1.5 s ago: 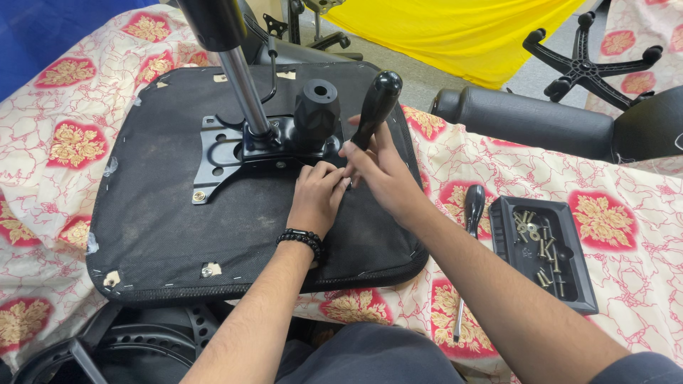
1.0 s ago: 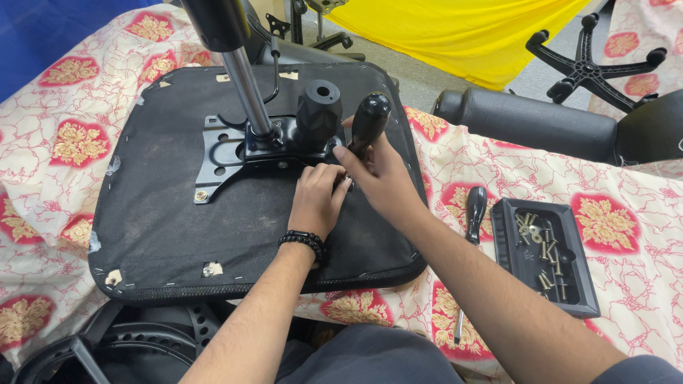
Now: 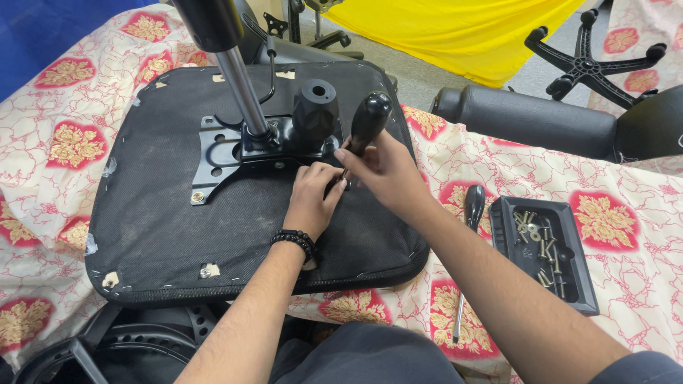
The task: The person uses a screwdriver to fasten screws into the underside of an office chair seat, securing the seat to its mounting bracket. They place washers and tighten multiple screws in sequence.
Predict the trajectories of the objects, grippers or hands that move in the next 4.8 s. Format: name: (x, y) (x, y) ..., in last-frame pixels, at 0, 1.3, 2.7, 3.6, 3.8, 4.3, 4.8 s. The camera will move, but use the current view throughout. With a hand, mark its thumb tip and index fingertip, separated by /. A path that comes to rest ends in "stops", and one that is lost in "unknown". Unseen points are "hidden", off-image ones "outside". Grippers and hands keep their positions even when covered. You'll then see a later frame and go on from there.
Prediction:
small black-handled screwdriver: (363, 132) (373, 135) (442, 221) stops
large black-handled screwdriver: (473, 222) (473, 222) (462, 239) (445, 142) (435, 145) (424, 119) (405, 119)
right hand: (342, 156)/(349, 138) (348, 156)/(359, 141) (460, 219)/(485, 203) (458, 130)/(475, 113) (448, 132)/(473, 110) (435, 111)/(453, 83) (412, 113)/(425, 75)

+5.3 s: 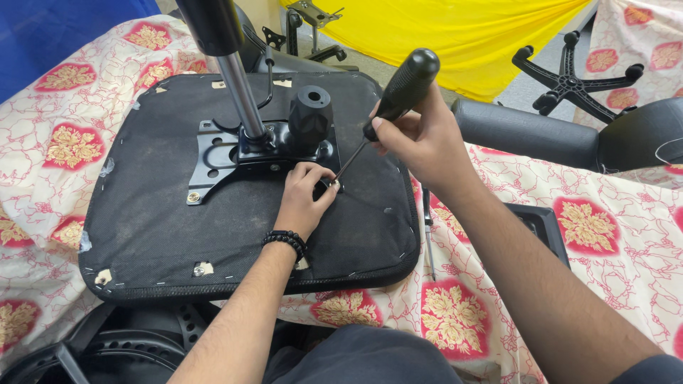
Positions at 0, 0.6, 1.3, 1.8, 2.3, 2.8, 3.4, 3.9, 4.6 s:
large black-handled screwdriver: (379, 124) (350, 102) (356, 99) (356, 96) (353, 96) (360, 96) (345, 96) stops
left hand: (336, 188)/(333, 180) (343, 165)/(337, 162) stops
right hand: (377, 128)/(391, 88) (334, 111)/(343, 72) (337, 122)/(338, 85) (332, 126)/(338, 83) (330, 120)/(335, 96) (337, 119)/(342, 83) (338, 114)/(338, 88) (333, 114)/(345, 82) (334, 119)/(338, 91)

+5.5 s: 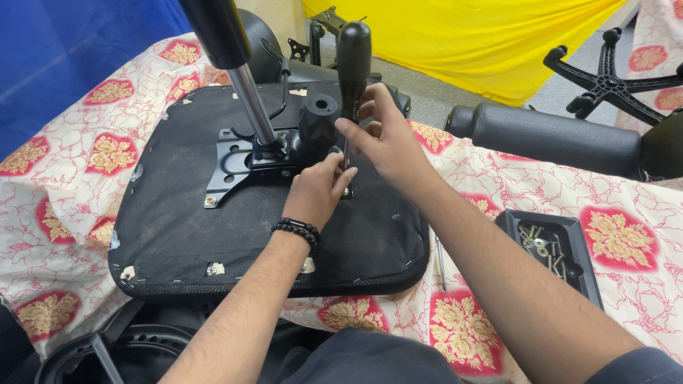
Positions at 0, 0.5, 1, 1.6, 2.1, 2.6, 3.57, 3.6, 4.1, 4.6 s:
right hand: (340, 121)/(351, 98) (348, 121)/(362, 98) (349, 119)/(349, 91) (353, 113)/(348, 97) (346, 118)/(360, 96) (348, 120)/(366, 92) (341, 124)/(349, 97) (341, 124)/(353, 95) (334, 119)/(352, 95) (334, 129)/(347, 107)

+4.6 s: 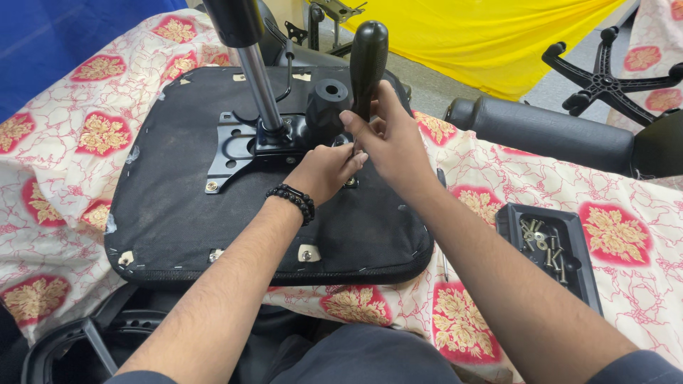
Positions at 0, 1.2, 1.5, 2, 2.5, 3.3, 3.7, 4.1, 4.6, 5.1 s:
large black-handled screwdriver: (361, 105) (482, 165) (476, 205) (462, 211) stops
brass screw with washer: hidden hidden hidden hidden (547, 229) (302, 226) (164, 221) (123, 237) (129, 237) (143, 236)
left hand: (364, 157)/(358, 160) (347, 204)/(351, 187) (336, 213)/(345, 208) (337, 223)/(348, 220) (352, 220)/(359, 219) (190, 199)/(199, 190) (145, 232)/(134, 212) (139, 241)/(140, 230) (144, 238)/(139, 228) (152, 238)/(148, 227)
right hand: (344, 117)/(358, 95) (479, 154)/(488, 157) (473, 207)/(486, 192) (491, 218)/(498, 209) (543, 239)/(542, 226) (296, 229)/(297, 223) (154, 228)/(161, 217) (138, 249)/(126, 237) (141, 252)/(127, 238) (144, 242)/(145, 231)

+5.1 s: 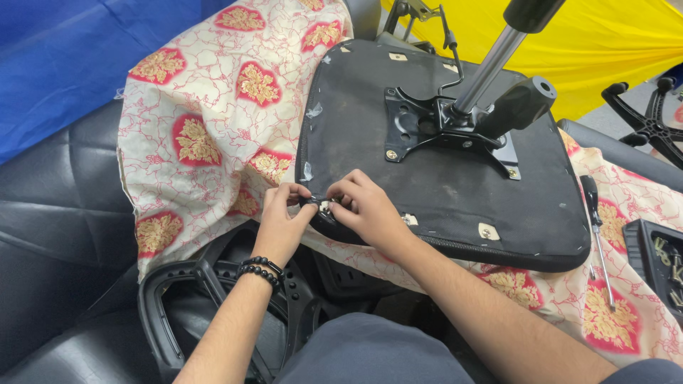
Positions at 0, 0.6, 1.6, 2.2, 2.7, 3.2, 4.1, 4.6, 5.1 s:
large black-handled screwdriver: (596, 225) (596, 225) (596, 225) (596, 225) (596, 225) (596, 225) (604, 214) (524, 183) (405, 133)
left hand: (314, 208)/(306, 196) (315, 207)/(306, 196) (304, 200)/(304, 191) (317, 204)/(304, 182) (332, 214)/(328, 207) (324, 207)/(309, 178) (327, 209)/(313, 183) (318, 207)/(329, 196) (321, 212)/(328, 197)
right hand: (331, 209)/(331, 198) (334, 208)/(333, 197) (316, 218)/(335, 211) (323, 213)/(332, 206) (484, 144)/(477, 153) (592, 226)/(596, 221) (591, 232)/(592, 236) (463, 195)/(464, 192) (363, 163)/(362, 156)

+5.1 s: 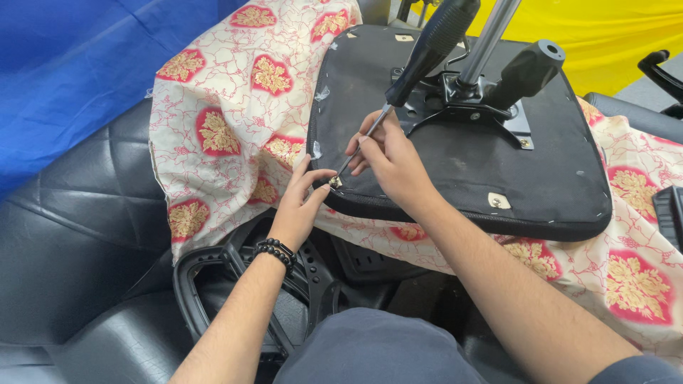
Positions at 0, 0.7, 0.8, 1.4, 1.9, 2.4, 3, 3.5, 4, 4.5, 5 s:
large black-handled screwdriver: (397, 98) (363, 98) (364, 99) (396, 97) (384, 94) (334, 98) (350, 91) (346, 99) (345, 90) (342, 97) (358, 110)
left hand: (326, 190)/(333, 176) (337, 186)/(331, 176) (335, 186)/(331, 175) (335, 188)/(329, 176) (337, 186)/(327, 176) (337, 178)/(332, 170) (340, 180)/(333, 173) stops
right hand: (363, 136)/(361, 129) (345, 144)/(347, 136) (343, 142)/(346, 140) (367, 140)/(364, 129) (355, 138)/(353, 132) (325, 146)/(335, 140) (333, 144)/(345, 145) (330, 151)/(345, 147) (355, 103)/(335, 85) (336, 121)/(326, 102) (324, 135)/(339, 124)

